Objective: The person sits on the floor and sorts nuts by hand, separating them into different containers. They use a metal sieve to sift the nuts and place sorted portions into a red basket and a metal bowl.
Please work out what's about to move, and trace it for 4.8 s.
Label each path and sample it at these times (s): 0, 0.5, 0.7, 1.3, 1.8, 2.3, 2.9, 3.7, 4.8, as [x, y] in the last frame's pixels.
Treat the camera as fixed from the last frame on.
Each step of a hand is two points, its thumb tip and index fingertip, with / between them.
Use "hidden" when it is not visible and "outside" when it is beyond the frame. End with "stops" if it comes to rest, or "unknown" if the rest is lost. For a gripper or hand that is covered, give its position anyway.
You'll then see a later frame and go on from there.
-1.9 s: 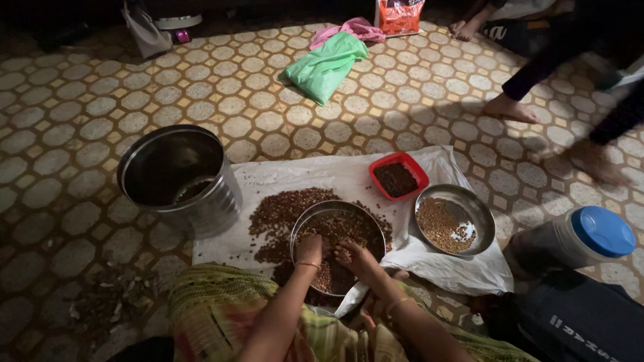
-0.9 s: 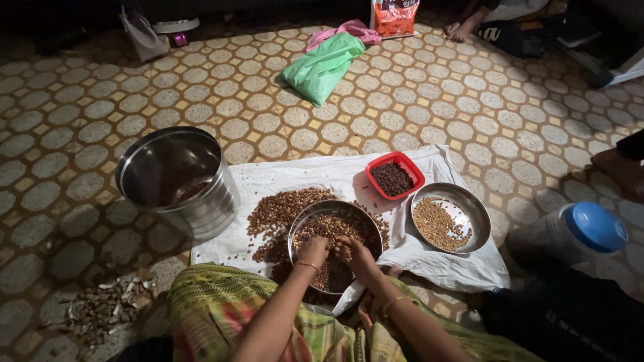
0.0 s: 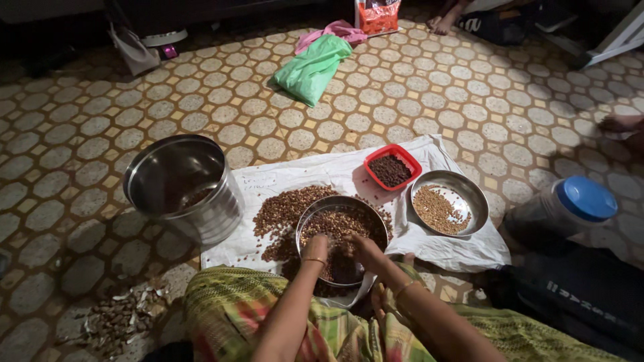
left hand: [324, 243]/[324, 244] [334, 235]/[333, 232] [327, 250]/[328, 246] [317, 250]/[315, 251] [320, 254]/[324, 240] [337, 256]/[337, 252] [335, 255]/[330, 254] [338, 247]/[337, 244] [334, 230]/[334, 229]
right hand: [353, 233]/[343, 238] [347, 228]/[342, 231] [353, 237]/[351, 239] [354, 237]/[347, 239] [356, 236]/[346, 238] [351, 237]/[346, 241] [365, 213]/[362, 215] [374, 215]/[364, 215] [370, 216]/[362, 218]

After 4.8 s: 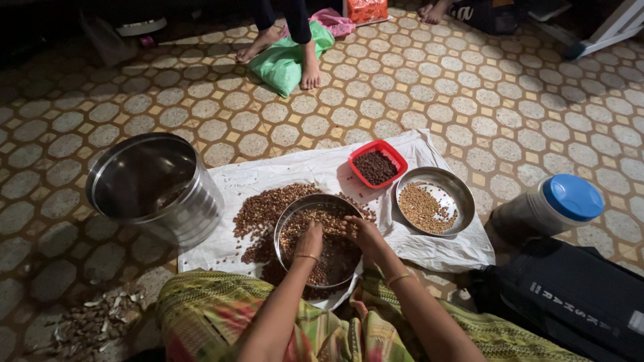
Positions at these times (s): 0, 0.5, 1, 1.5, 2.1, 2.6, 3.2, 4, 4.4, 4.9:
left hand: [317, 232]/[317, 230] [326, 242]/[324, 239] [326, 245]/[326, 243] [327, 247]/[324, 245] [326, 249]/[323, 247] [325, 249]/[325, 250] [328, 250]/[329, 249] [330, 230]/[328, 225] [298, 235]/[297, 235] [302, 242]/[298, 241]
right hand: [354, 217]/[345, 219] [354, 217]/[345, 219] [351, 218]/[344, 221] [349, 221]/[342, 221] [350, 220]/[343, 221] [351, 221]/[343, 221] [351, 221]/[343, 222] [342, 226]/[333, 230] [341, 219]/[335, 221] [345, 219]/[337, 221]

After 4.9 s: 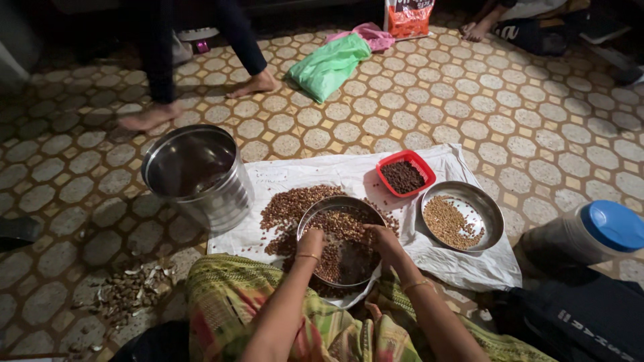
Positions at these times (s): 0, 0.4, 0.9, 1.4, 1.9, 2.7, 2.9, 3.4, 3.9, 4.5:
left hand: [325, 243]/[321, 241] [320, 234]/[315, 232] [314, 236]/[315, 239] [320, 241]/[318, 239] [313, 230]/[312, 225] [310, 231]/[311, 235] [310, 232]/[312, 237] [313, 230]/[314, 233] [343, 234]/[339, 231] [321, 243]/[320, 246]
right hand: [370, 224]/[362, 225] [371, 226]/[362, 227] [369, 227]/[361, 228] [368, 226]/[358, 229] [357, 231]/[350, 232] [358, 232]/[351, 232] [357, 229]/[352, 230] [354, 245]/[347, 234] [346, 233]/[341, 234] [349, 238]/[348, 232]

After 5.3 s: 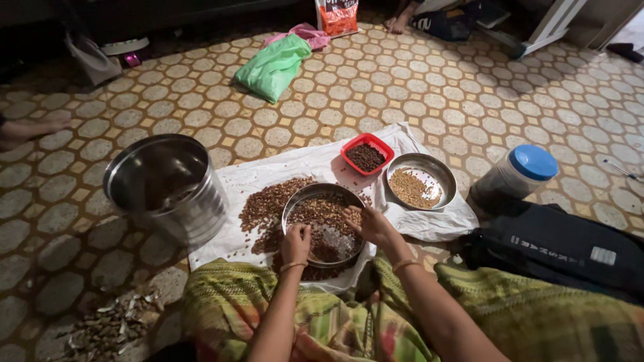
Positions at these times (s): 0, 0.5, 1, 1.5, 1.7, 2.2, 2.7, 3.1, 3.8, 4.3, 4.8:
left hand: [309, 226]/[305, 228] [294, 211]/[294, 208] [296, 226]/[299, 219] [299, 228]/[298, 231] [297, 227]/[297, 230] [298, 223]/[298, 226] [298, 222]/[298, 225] [304, 230]/[302, 229] [298, 229]/[298, 230] [298, 234]/[298, 235] [302, 239]/[302, 241]
right hand: [364, 204]/[350, 208] [421, 180]/[403, 182] [347, 205]/[345, 202] [346, 222]/[345, 216] [346, 223]/[346, 219] [345, 223]/[346, 221] [344, 222]/[345, 221] [344, 224]/[349, 224] stops

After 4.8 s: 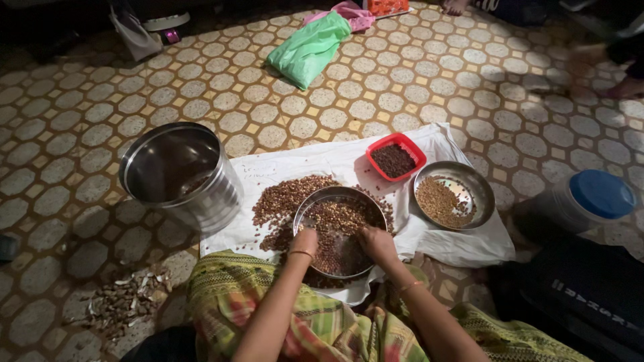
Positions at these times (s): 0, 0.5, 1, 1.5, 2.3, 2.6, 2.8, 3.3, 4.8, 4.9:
left hand: [313, 239]/[312, 240] [314, 237]/[314, 239] [320, 238]/[320, 238] [334, 219]/[337, 217] [330, 221]/[335, 212] [330, 215]/[334, 211] [328, 213]/[333, 211] [326, 215]/[330, 213] [311, 215]/[311, 220] [312, 215]/[312, 219]
right hand: [359, 235]/[364, 235] [358, 235]/[364, 236] [360, 230]/[366, 230] [359, 220]/[360, 220] [350, 232]/[352, 232] [350, 234]/[353, 233] [349, 235]/[353, 234] [348, 236]/[356, 237] stops

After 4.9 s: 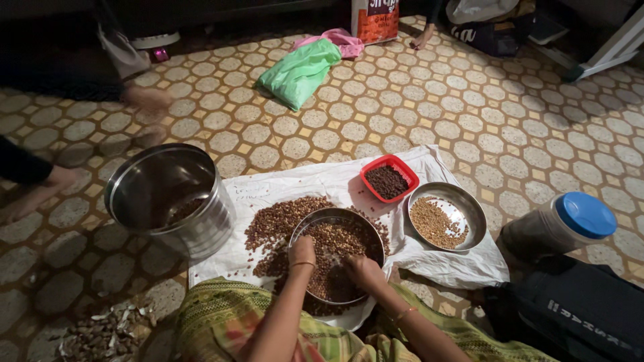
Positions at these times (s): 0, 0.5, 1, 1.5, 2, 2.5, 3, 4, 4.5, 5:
left hand: [307, 240]/[308, 244] [307, 241]/[308, 245] [346, 243]/[344, 239] outside [315, 190]/[314, 189] [296, 247]/[296, 246] [304, 246]/[300, 249] [297, 247]/[295, 248] [308, 235]/[305, 237] [313, 237]/[307, 238]
right hand: [344, 265]/[349, 264] [344, 263]/[345, 259] [341, 244]/[335, 244] [347, 248]/[342, 245] [347, 252]/[342, 252] stops

